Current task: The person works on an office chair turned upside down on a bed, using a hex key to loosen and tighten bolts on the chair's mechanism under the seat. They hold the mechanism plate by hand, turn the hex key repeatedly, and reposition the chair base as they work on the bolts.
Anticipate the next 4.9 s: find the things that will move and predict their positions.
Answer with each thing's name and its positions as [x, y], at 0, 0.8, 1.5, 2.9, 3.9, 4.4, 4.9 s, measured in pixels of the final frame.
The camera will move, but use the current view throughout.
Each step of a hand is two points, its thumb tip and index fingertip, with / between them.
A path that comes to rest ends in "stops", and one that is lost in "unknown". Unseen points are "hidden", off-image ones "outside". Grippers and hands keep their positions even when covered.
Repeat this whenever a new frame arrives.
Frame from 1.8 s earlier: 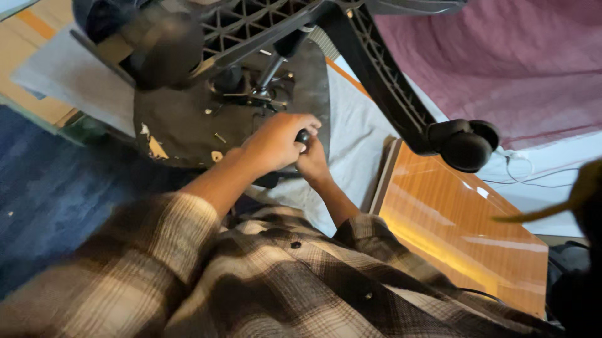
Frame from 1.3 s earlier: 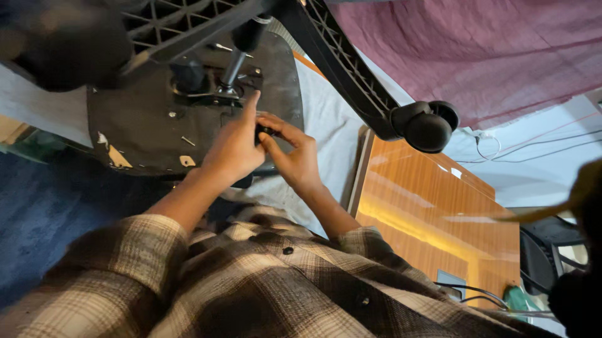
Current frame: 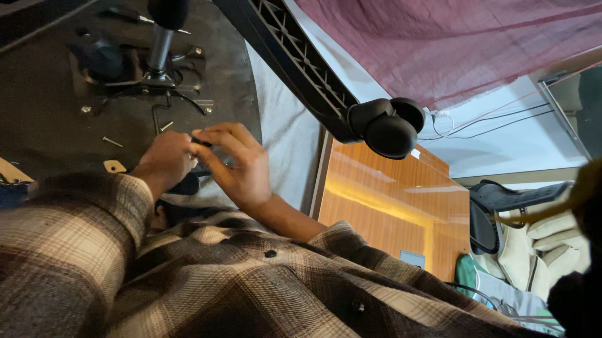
black-handled screwdriver: [199, 144] [202, 137] [205, 136] [200, 130] [209, 126] [205, 118] [219, 112]
left hand: [199, 157]/[195, 153] [190, 147]/[195, 149] [197, 148]/[200, 147] [196, 152]/[195, 147] [217, 148]/[205, 123] [215, 122]/[202, 51] [222, 135]/[215, 60]
right hand: [197, 150]/[201, 133] [198, 133]/[210, 121] [201, 133]/[211, 122] [189, 136]/[205, 118] [212, 114]/[218, 109] [205, 115]/[201, 100] [215, 117]/[220, 102]

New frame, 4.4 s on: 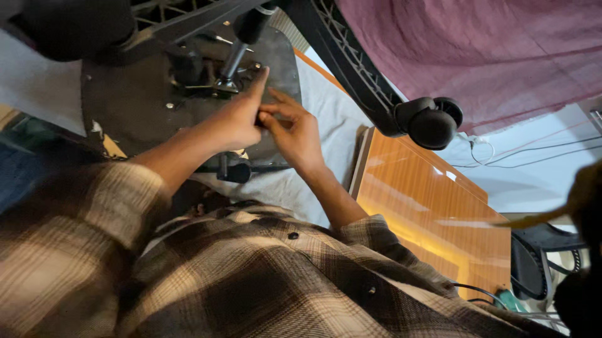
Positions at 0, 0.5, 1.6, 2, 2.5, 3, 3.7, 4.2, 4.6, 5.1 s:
black-handled screwdriver: [260, 120] [272, 116] [272, 120] [271, 120] [281, 125] [272, 120] [271, 128] [273, 128] [278, 126] [276, 131]
left hand: [266, 125]/[264, 64] [270, 137]/[273, 73] [277, 130]/[281, 67] [275, 126]/[275, 77] [275, 131]/[280, 86] [271, 132]/[279, 89] [269, 143]/[279, 90] [272, 135]/[277, 76] [272, 138]/[273, 75] [273, 146]/[286, 126]
right hand: [262, 116]/[260, 104] [269, 119]/[274, 107] [276, 120]/[276, 110] [272, 115]/[281, 108] [279, 124]/[295, 128] [273, 125]/[284, 131] [279, 128]/[276, 117] [270, 128]/[276, 122] [275, 126]/[278, 116] [270, 133]/[282, 129]

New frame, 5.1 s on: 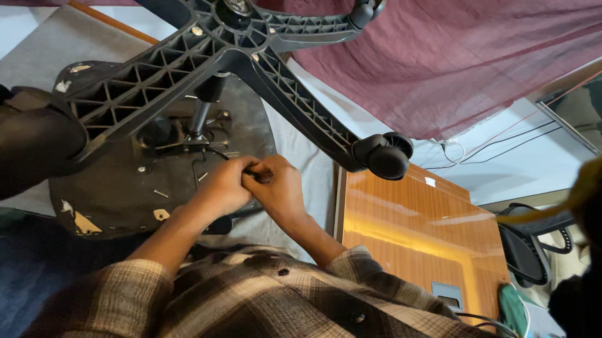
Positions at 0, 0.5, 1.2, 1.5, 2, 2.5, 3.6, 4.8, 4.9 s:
left hand: [251, 188]/[261, 166] [253, 194]/[261, 175] [243, 181]/[244, 148] [247, 183]/[248, 142] [247, 180]/[254, 145] [244, 187]/[247, 143] [252, 188]/[253, 141] [245, 188]/[244, 148] [245, 187]/[240, 141]
right hand: [246, 177]/[257, 171] [240, 180]/[249, 174] [238, 171]/[240, 163] [245, 173]/[244, 164] [252, 174]/[250, 164] [248, 182]/[249, 166] [251, 177]/[255, 169] [243, 177]/[253, 173] [245, 180]/[246, 167]

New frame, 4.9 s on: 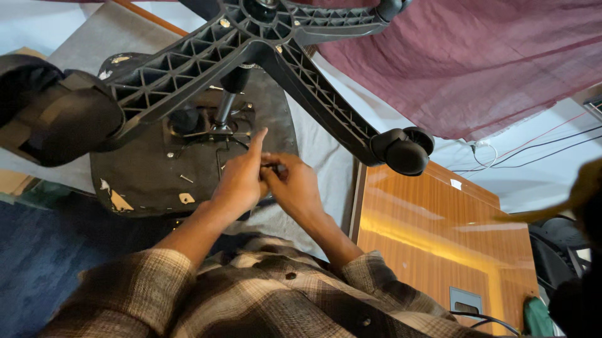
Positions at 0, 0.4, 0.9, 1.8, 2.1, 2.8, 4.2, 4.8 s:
right hand: [265, 170]/[266, 158] [267, 171]/[278, 168] [265, 163]/[280, 164] [263, 167]/[277, 165] [265, 169]/[273, 162] [261, 165]/[265, 151] [261, 168]/[268, 153] [261, 169]/[253, 156]

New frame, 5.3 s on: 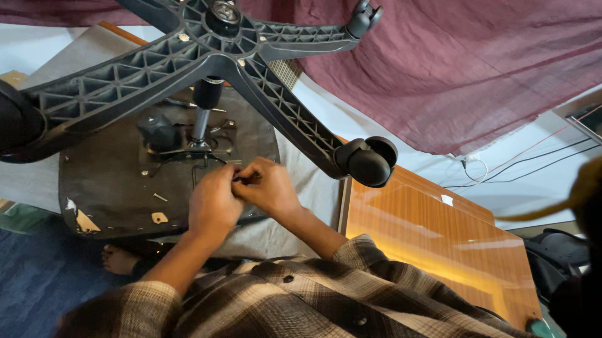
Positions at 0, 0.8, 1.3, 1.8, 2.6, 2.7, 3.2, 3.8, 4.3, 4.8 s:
left hand: [235, 191]/[238, 168] [238, 193]/[236, 160] [230, 186]/[229, 153] [232, 194]/[224, 153] [231, 195]/[227, 153] [239, 198]/[233, 157] [240, 198]/[236, 157] [238, 192]/[236, 148] stops
right hand: [235, 184]/[243, 177] [237, 182]/[234, 168] [231, 182]/[229, 168] [232, 185]/[236, 174] [233, 192]/[230, 175] [235, 190]/[241, 179] [236, 188]/[243, 179] [241, 189]/[254, 184] [242, 182]/[252, 168] [236, 180]/[237, 167]

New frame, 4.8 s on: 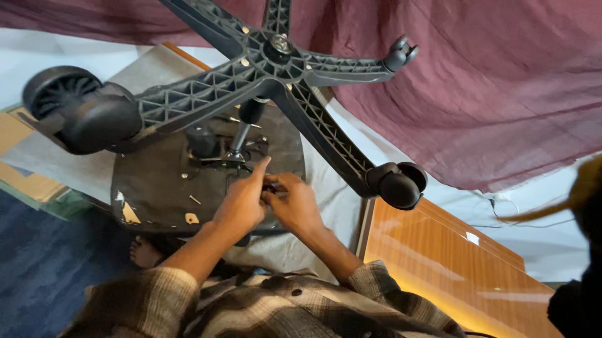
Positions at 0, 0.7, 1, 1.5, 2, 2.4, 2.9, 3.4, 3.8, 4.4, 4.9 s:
black-handled screwdriver: [268, 188] [261, 183] [265, 184] [262, 180] [259, 180] [254, 185] [265, 186] [269, 188] [261, 191] [264, 191] [269, 192]
left hand: [262, 201]/[265, 160] [259, 197]/[263, 181] [260, 194]/[262, 159] [259, 190]/[260, 160] [259, 193]/[259, 172] [256, 191]/[252, 155] [265, 195]/[256, 153] [268, 204]/[262, 165] [264, 200]/[266, 169] [267, 202]/[269, 178] [263, 205]/[271, 183]
right hand: [264, 193]/[266, 180] [258, 192]/[271, 189] [259, 187]/[260, 179] [258, 185]/[266, 179] [257, 187]/[262, 185] [252, 188]/[251, 178] [262, 191]/[262, 181] [264, 193]/[267, 185] [262, 191]/[262, 181] [262, 193]/[265, 183] [263, 195]/[267, 189]

